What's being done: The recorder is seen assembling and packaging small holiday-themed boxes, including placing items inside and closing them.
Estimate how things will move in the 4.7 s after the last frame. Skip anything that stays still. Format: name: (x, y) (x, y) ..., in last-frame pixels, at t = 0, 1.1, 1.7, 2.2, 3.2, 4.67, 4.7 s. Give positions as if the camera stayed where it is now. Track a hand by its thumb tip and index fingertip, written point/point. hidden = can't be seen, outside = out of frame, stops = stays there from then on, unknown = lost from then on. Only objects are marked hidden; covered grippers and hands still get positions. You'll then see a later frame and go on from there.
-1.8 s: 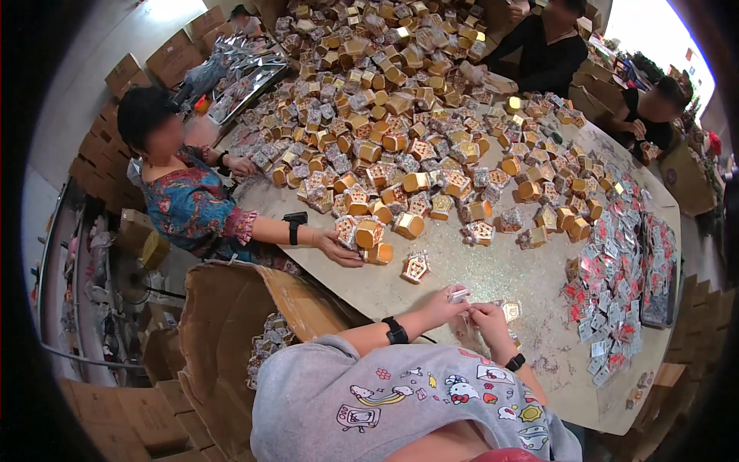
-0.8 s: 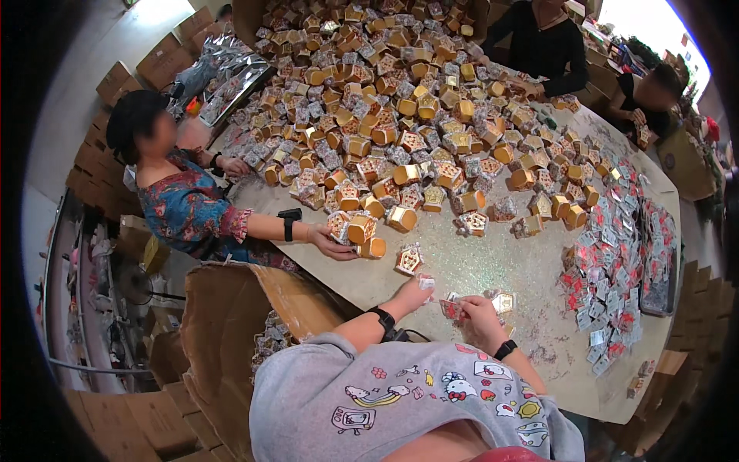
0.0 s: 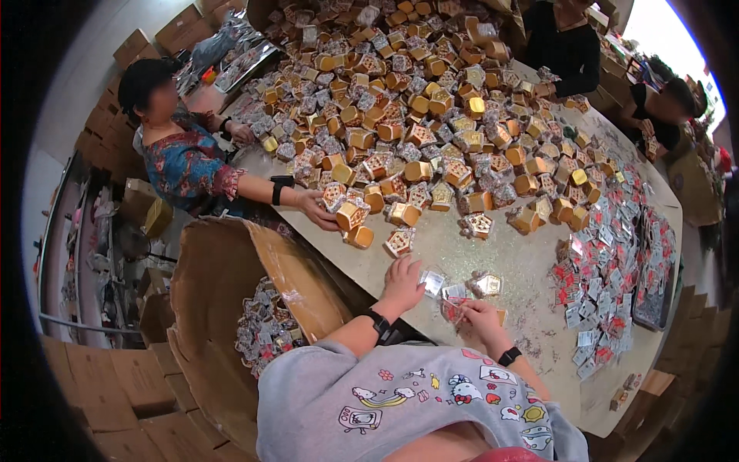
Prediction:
small clear bag with red tag: (454, 308) (471, 297) (453, 292) (444, 283) (438, 250) (443, 237) (442, 238)
left hand: (422, 283)/(417, 259) (473, 307)/(481, 292) (456, 284)/(456, 281) (443, 275)/(446, 269) (397, 203)/(405, 186) (348, 215)/(327, 195) (355, 219)/(333, 197)
right hand: (463, 307)/(459, 308) (481, 299)/(476, 300) (464, 286)/(460, 285) (452, 275)/(448, 275) (445, 245)/(441, 245) (451, 223)/(448, 221) (450, 223)/(447, 221)

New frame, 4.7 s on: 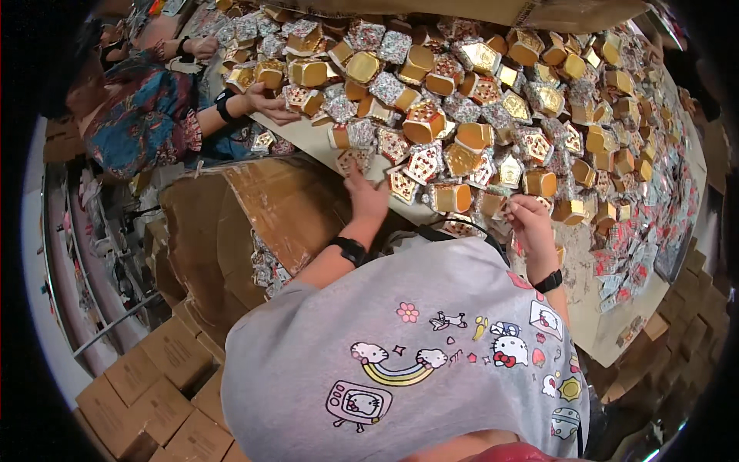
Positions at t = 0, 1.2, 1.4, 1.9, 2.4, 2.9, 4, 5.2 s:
small clear bag with red tag: (506, 225) (505, 223) (504, 221) (504, 220) (506, 217) (510, 207) stops
gold gingerbread house box: (353, 161) (366, 154) (370, 154) (373, 152) (372, 144) (375, 134) (375, 122) (375, 122)
left hand: (385, 184)/(349, 161) (399, 184)/(377, 152) (401, 183)/(379, 151) (399, 182)/(378, 150) (397, 180)/(389, 150) (392, 175)/(391, 153) (404, 169)/(397, 155) (384, 172)/(389, 160)
right hand: (514, 206)/(510, 201) (517, 202)/(511, 198) (517, 202)/(512, 198) (516, 201)/(511, 197) (514, 196)/(509, 193) (521, 187)/(517, 184) stops

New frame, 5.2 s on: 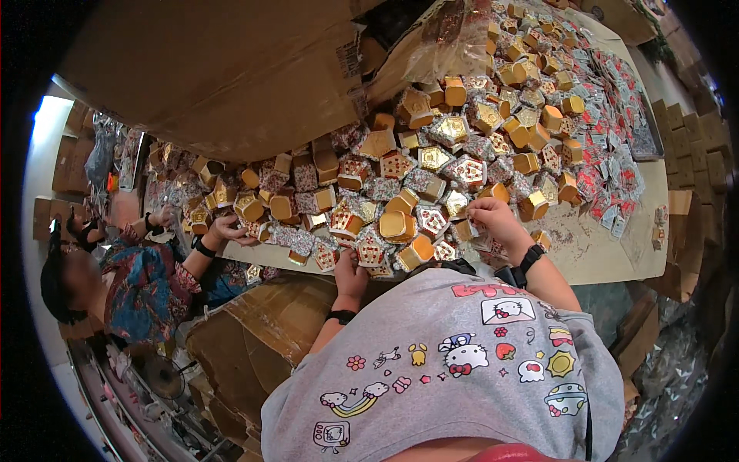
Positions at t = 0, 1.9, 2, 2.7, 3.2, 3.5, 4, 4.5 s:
left hand: (359, 263)/(357, 252) (361, 263)/(354, 257) (360, 265)/(354, 258) (348, 265)/(349, 260) (343, 270)/(347, 267) (340, 269)/(341, 266) (339, 263)/(340, 262) (341, 262)/(346, 257)

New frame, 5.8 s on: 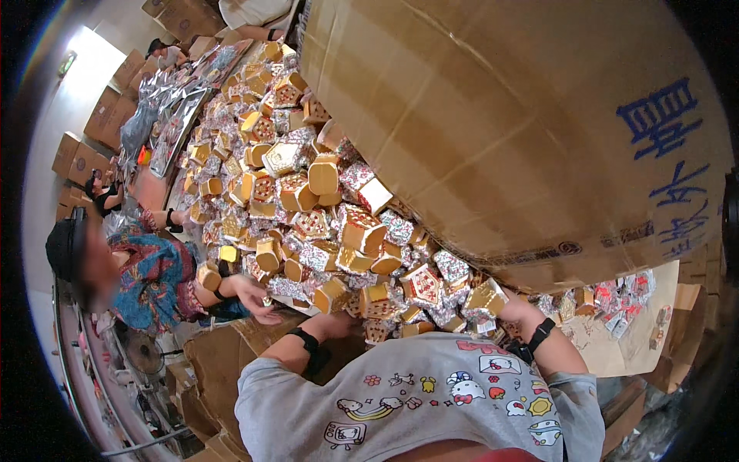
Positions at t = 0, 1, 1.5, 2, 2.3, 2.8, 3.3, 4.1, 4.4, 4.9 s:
small clear bag with red tag: hidden hidden hidden hidden (505, 298) (512, 300) (509, 301) (517, 301) (511, 304) (508, 345)
left hand: (361, 329)/(366, 317) (357, 322)/(352, 319) (357, 321)/(351, 319) (359, 322)/(352, 320) (363, 324)/(355, 321) (356, 323)/(346, 320) (356, 327)/(340, 323) (358, 326)/(345, 316) (355, 325)/(345, 314) (355, 319)/(351, 310)
right hand: (477, 305)/(474, 299) (481, 298)/(474, 297) (479, 298)/(472, 295) (492, 296)/(487, 281) (501, 295)/(497, 294) (514, 293)/(508, 293) (501, 291)/(498, 291) (517, 285)/(515, 284) (512, 292)/(506, 288) (510, 319)/(506, 313)

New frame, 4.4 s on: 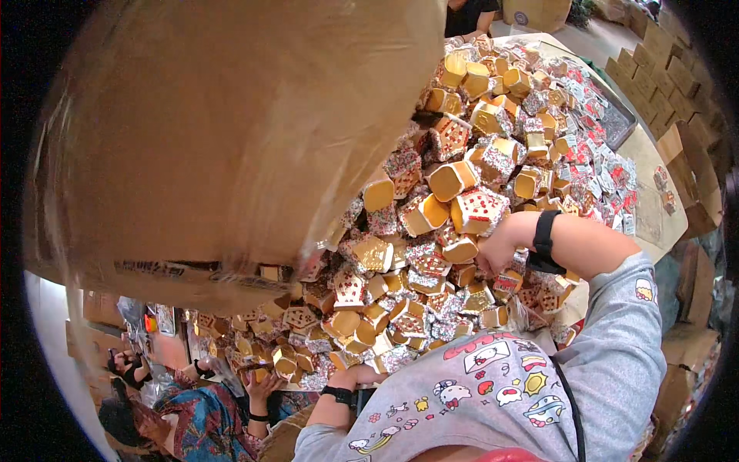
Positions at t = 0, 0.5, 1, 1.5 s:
small clear bag with red tag: (505, 285) (521, 320) hidden hidden
right hand: (497, 276)/(492, 275) (508, 298)/(502, 296) (486, 333)/(484, 330) (504, 340)/(501, 337)

